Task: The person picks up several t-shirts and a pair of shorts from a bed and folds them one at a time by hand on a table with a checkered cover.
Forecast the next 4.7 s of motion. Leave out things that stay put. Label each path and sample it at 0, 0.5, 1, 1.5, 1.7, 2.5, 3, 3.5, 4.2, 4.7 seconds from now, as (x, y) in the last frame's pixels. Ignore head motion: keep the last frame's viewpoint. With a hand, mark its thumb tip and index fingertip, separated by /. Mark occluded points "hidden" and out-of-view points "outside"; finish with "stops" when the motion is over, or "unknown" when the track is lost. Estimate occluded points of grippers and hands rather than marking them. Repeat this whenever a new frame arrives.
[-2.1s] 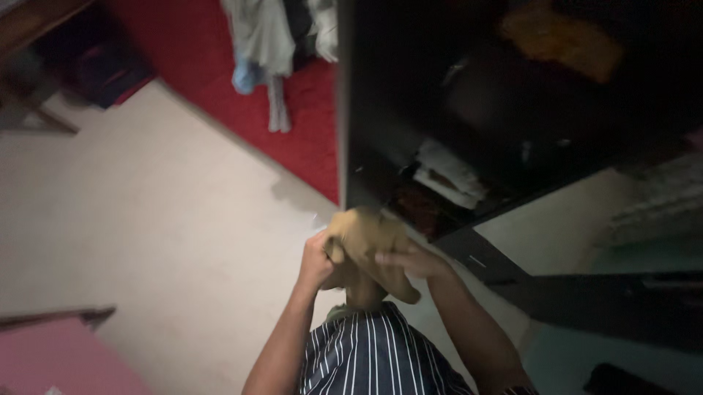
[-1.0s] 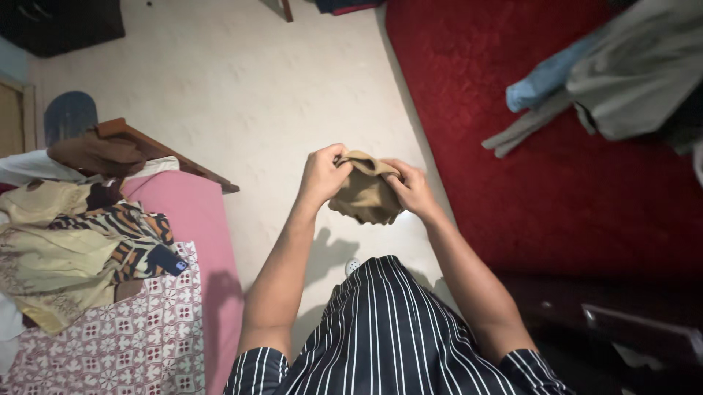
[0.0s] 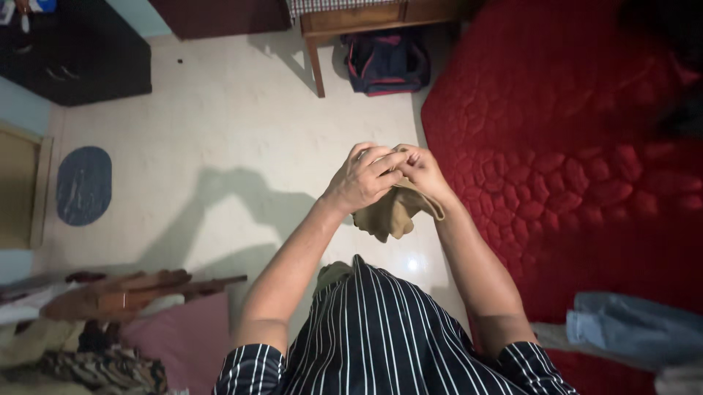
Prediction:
tan PSG t-shirt: (391, 208) (370, 59) outside outside outside outside outside outside outside outside
left hand: (395, 179)/(403, 173) outside/(383, 1) outside outside outside outside outside outside outside outside
right hand: (393, 162)/(392, 165) (388, 60)/(385, 49) outside outside outside outside outside outside outside outside

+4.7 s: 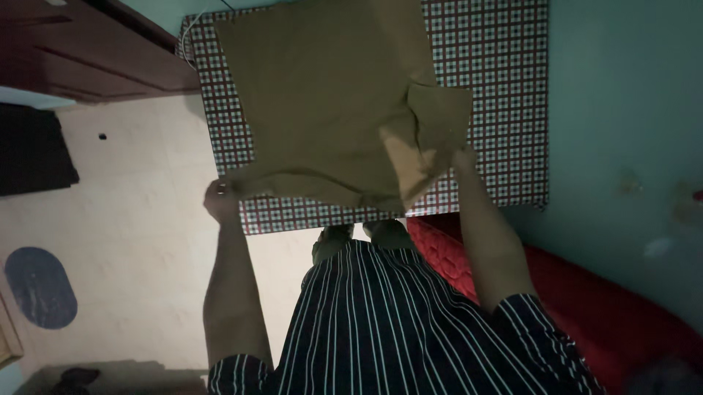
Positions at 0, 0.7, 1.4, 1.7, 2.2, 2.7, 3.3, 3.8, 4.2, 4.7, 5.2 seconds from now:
tan PSG t-shirt: (335, 104) (346, 105) (345, 134) (345, 131) (365, 107) (347, 124) (366, 138) (366, 138) (368, 139) (356, 145) (375, 75)
left hand: (227, 183)/(225, 182) (321, 201)/(317, 181) (289, 213)/(265, 206) (271, 184)/(263, 177) (331, 61)/(331, 27) (346, 188)/(340, 163) (357, 174)/(346, 152) (337, 218)/(335, 189) (317, 214)/(303, 206) (300, 217)/(288, 210) (205, 94)/(211, 74)
right hand: (454, 137)/(469, 136) (489, 140)/(505, 130) (451, 177)/(474, 157) (420, 158)/(437, 138) (384, 187)/(386, 181) (429, 124)/(434, 124) (412, 184)/(417, 169) (443, 135)/(454, 103) (445, 174)/(470, 151) (428, 185)/(433, 177) (534, 73)/(547, 41)

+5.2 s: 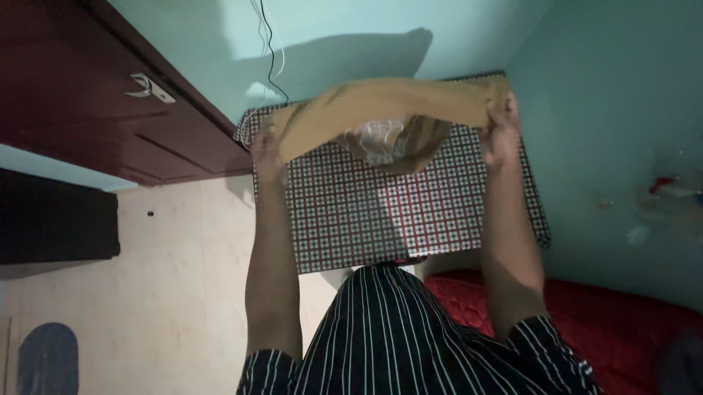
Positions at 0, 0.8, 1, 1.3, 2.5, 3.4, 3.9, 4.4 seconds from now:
tan PSG t-shirt: (387, 112) (369, 176) (370, 173) (366, 168) (362, 155) (395, 158) (394, 145) (380, 152)
left hand: (274, 131)/(277, 122) (313, 248)/(308, 246) (315, 244)/(309, 242) (307, 233)/(301, 237) (281, 132)/(273, 120) (354, 183)/(347, 159) (362, 199)/(362, 172) (362, 210)/(359, 180)
right hand: (490, 102)/(495, 85) (443, 232)/(447, 229) (451, 228)/(464, 221) (419, 215)/(423, 212) (328, 249)/(330, 245) (394, 245)/(401, 243) (400, 190)/(409, 182) (390, 126)/(393, 119)

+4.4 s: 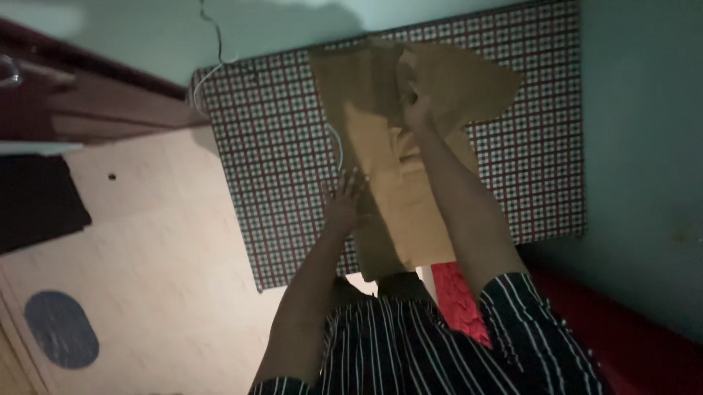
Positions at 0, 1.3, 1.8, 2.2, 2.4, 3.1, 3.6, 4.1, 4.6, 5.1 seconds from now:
tan PSG t-shirt: (398, 154) (416, 200) (416, 200) (416, 200) (416, 200) (427, 162) (426, 156) (423, 147) (433, 145) (428, 137)
left hand: (371, 218)/(366, 179) (355, 286)/(346, 253) (350, 290)/(345, 261) (350, 285)/(342, 254) (348, 273)/(344, 249) (375, 174)/(369, 145) (321, 120)/(308, 116) (355, 82)/(340, 67) (397, 140)/(399, 125) (484, 118)/(493, 101)
right hand: (406, 94)/(410, 81) (410, 252)/(410, 238) (402, 259)/(399, 241) (398, 259)/(400, 242) (395, 256)/(398, 240) (463, 231)/(489, 209) (397, 181)/(406, 167) (399, 170)/(397, 171) (457, 213)/(475, 203) (478, 236)/(487, 232)

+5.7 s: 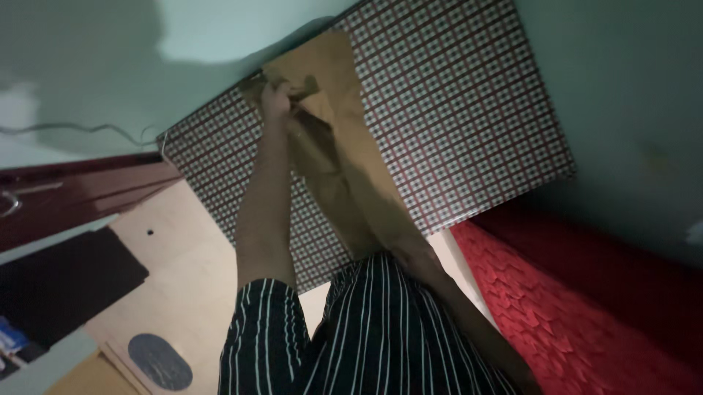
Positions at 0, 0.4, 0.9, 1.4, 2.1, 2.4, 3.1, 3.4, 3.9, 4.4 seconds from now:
tan PSG t-shirt: (338, 145) (330, 155) (331, 162) (334, 160) (330, 176) (327, 188) (326, 205) (334, 191) (339, 190) (336, 179)
left hand: (287, 83)/(282, 79) (296, 118)/(270, 103) (325, 156)/(334, 123) (328, 147)/(329, 131) (339, 237)/(328, 229) (338, 230)/(324, 223) (339, 251)/(330, 241) (345, 253)/(332, 245) (357, 258)/(334, 248) (355, 251)/(348, 244)
right hand: (399, 249)/(397, 243) (385, 248)/(387, 236) (381, 236)/(385, 226) (382, 236)/(387, 224) (394, 224)/(400, 209) (386, 235)/(390, 219) (398, 237)/(401, 222) (405, 230)/(412, 212) (404, 223)/(409, 206) (409, 225)/(411, 221)

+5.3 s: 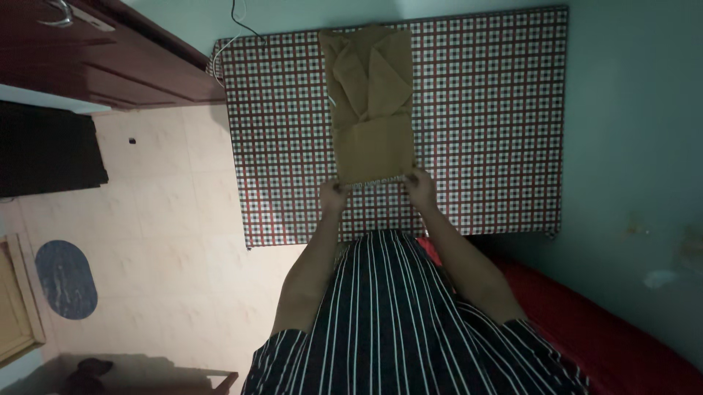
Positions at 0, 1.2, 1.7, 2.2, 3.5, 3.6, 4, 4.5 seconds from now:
tan PSG t-shirt: (370, 110) (383, 122) (380, 126) (381, 107) stops
left hand: (348, 185)/(342, 182) (370, 140)/(368, 113) (374, 155)/(358, 129) (391, 167)/(388, 161) (350, 147)/(340, 126) (352, 151)/(346, 135) (355, 153)/(348, 123) (347, 140)/(339, 135)
right hand: (405, 178)/(406, 173) (392, 127)/(406, 100) (400, 139)/(427, 119) (440, 97)/(464, 89) (397, 148)/(411, 115) (396, 145)/(412, 110) (399, 140)/(425, 108) (404, 136)/(415, 121)

